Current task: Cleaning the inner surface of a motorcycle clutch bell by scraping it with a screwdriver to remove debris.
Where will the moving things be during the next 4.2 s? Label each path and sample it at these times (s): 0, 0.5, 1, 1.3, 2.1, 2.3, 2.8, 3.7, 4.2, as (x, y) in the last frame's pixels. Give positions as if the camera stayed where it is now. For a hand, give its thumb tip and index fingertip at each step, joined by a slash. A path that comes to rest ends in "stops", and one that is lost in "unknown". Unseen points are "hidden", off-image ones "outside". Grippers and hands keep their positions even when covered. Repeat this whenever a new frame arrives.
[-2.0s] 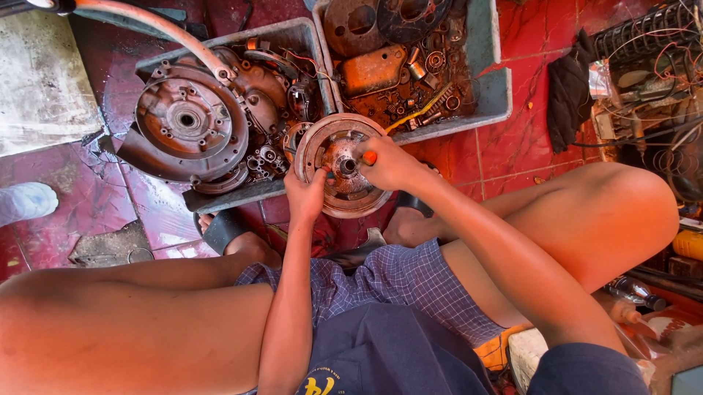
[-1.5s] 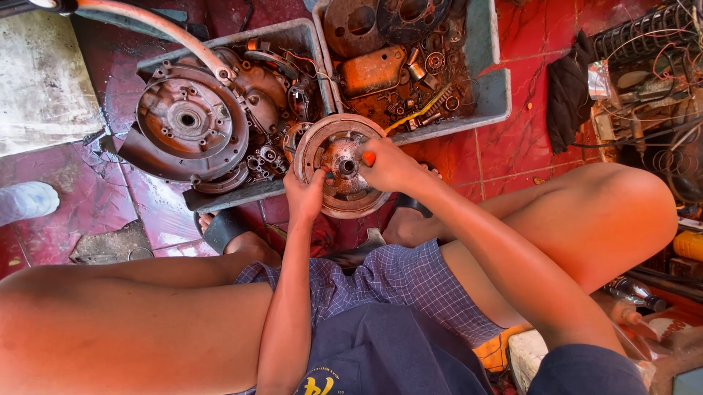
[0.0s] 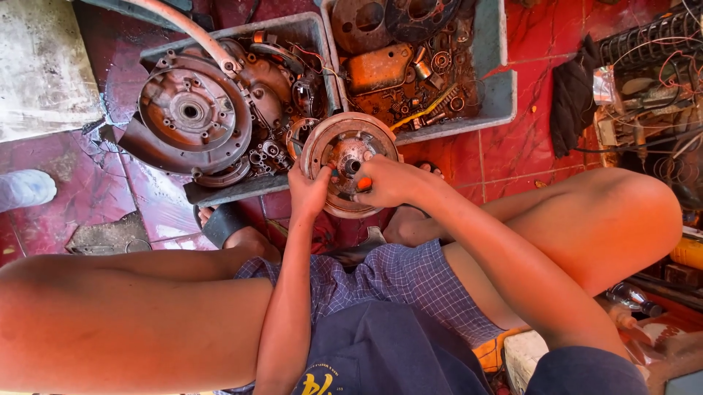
orange-handled screwdriver: (362, 184) (354, 193) (349, 202) (349, 189) (347, 193) (349, 178) (348, 178) (338, 184) (348, 151)
right hand: (357, 196)/(376, 196) (348, 193)/(344, 192) (357, 202)/(338, 192) (353, 198)/(346, 194) (353, 200)/(342, 195) (349, 193)/(347, 191) (348, 192)/(356, 193) (337, 193)/(325, 185) (333, 154)/(331, 146)

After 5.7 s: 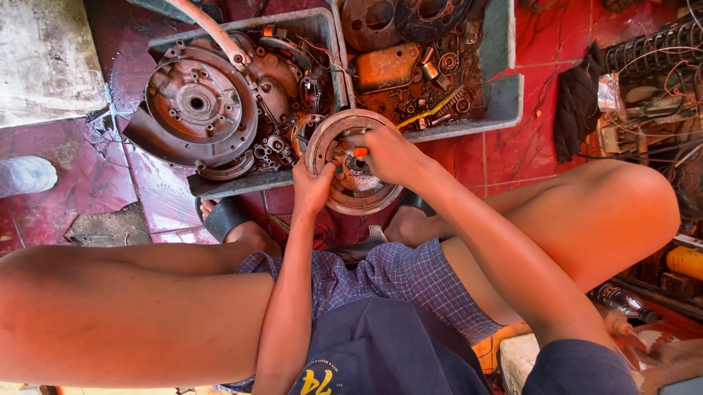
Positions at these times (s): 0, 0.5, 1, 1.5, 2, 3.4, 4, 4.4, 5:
orange-handled screwdriver: (358, 153) (356, 153) (360, 152) (355, 151) (347, 148) (352, 147) (346, 170) (361, 157) (355, 163)
right hand: (367, 157)/(352, 148) (352, 154)/(349, 148) (358, 155)/(347, 145) (356, 157)/(345, 145) (346, 154)/(351, 155) (349, 148)/(342, 141) (358, 166)/(339, 162) (347, 159)/(342, 157) (341, 168)/(337, 158)

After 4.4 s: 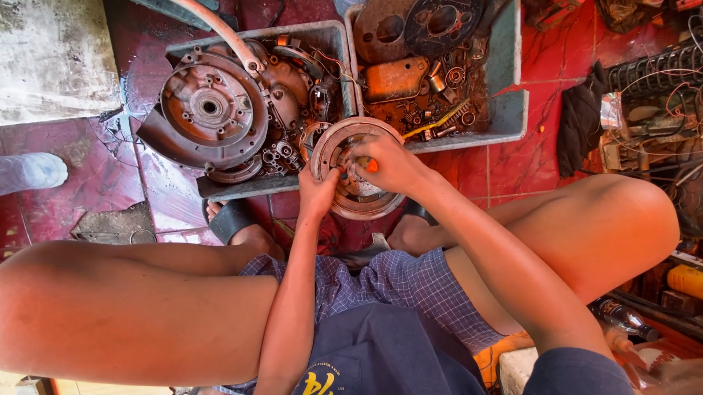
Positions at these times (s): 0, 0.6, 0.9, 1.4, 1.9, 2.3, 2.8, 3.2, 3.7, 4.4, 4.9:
orange-handled screwdriver: (369, 165) (363, 170) (362, 180) (365, 174) (366, 175) (369, 173) (366, 172) (369, 179) (364, 187) (369, 188) (368, 194)
right hand: (355, 166)/(350, 164) (349, 175)/(345, 165) (347, 181)/(345, 178) (342, 176)/(348, 169) (356, 176)/(350, 172) (359, 170)/(352, 167) (354, 177)/(351, 175) (356, 180)/(350, 175) (357, 192)/(344, 179) (362, 195)/(352, 192) (362, 203)/(356, 199)

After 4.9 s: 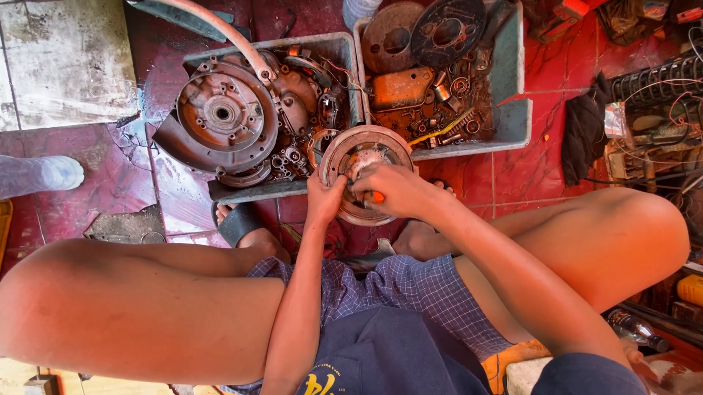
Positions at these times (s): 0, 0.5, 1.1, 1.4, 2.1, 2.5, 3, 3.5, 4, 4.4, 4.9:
orange-handled screwdriver: (373, 196) (374, 204) (405, 156) (405, 163) (399, 172) (399, 170) (395, 170) (391, 177) (398, 167) (386, 186) (365, 191)
right hand: (368, 205)/(362, 201) (372, 203)/(375, 202) (386, 162)/(390, 166) (388, 160)/(388, 160) (385, 181)/(388, 183) (388, 172)/(392, 174) (382, 172)/(381, 172) (377, 183)/(377, 182) (387, 169)/(388, 167) (380, 194)/(380, 186) (356, 196)/(350, 187)

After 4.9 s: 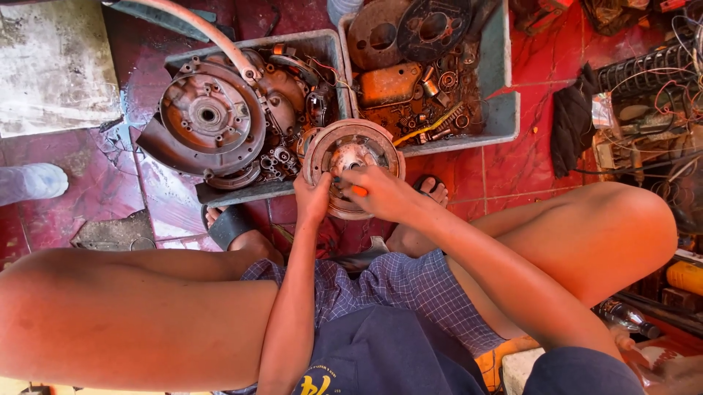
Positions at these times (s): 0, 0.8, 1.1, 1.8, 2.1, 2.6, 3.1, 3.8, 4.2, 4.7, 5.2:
orange-handled screwdriver: (356, 190) (356, 180) (358, 160) (360, 164) (359, 165) (359, 166) (368, 158) (366, 153) (357, 165) (362, 163) (374, 154)
right hand: (346, 196)/(341, 186) (349, 188)/(336, 177) (344, 162)/(343, 155) (348, 182)/(348, 168) (347, 174)/(351, 178) (341, 165)/(343, 168) (348, 162)/(349, 164) (348, 157)/(348, 153) (340, 173)/(340, 172) (342, 174)/(340, 169) (362, 166)/(363, 164)

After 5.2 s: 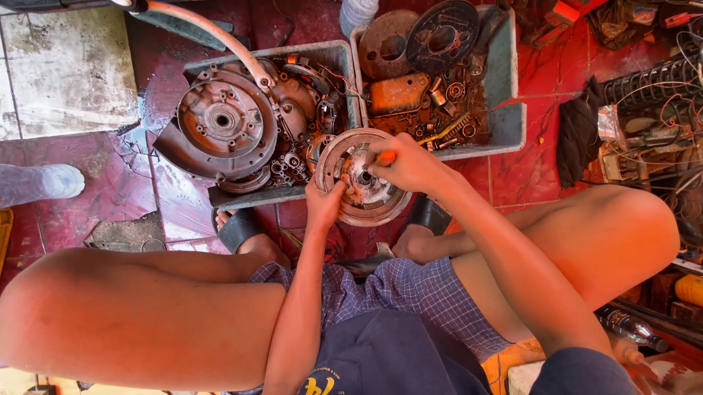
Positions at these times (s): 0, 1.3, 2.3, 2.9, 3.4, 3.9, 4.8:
orange-handled screwdriver: (383, 159) (423, 154) (407, 185) (405, 178) (377, 194) (369, 193) (370, 199)
right hand: (372, 171)/(373, 168) (408, 169)/(403, 164) (397, 190)/(389, 184) (382, 184)/(386, 187) (369, 200)/(370, 196) (366, 203)/(347, 187) (380, 202)/(365, 196)

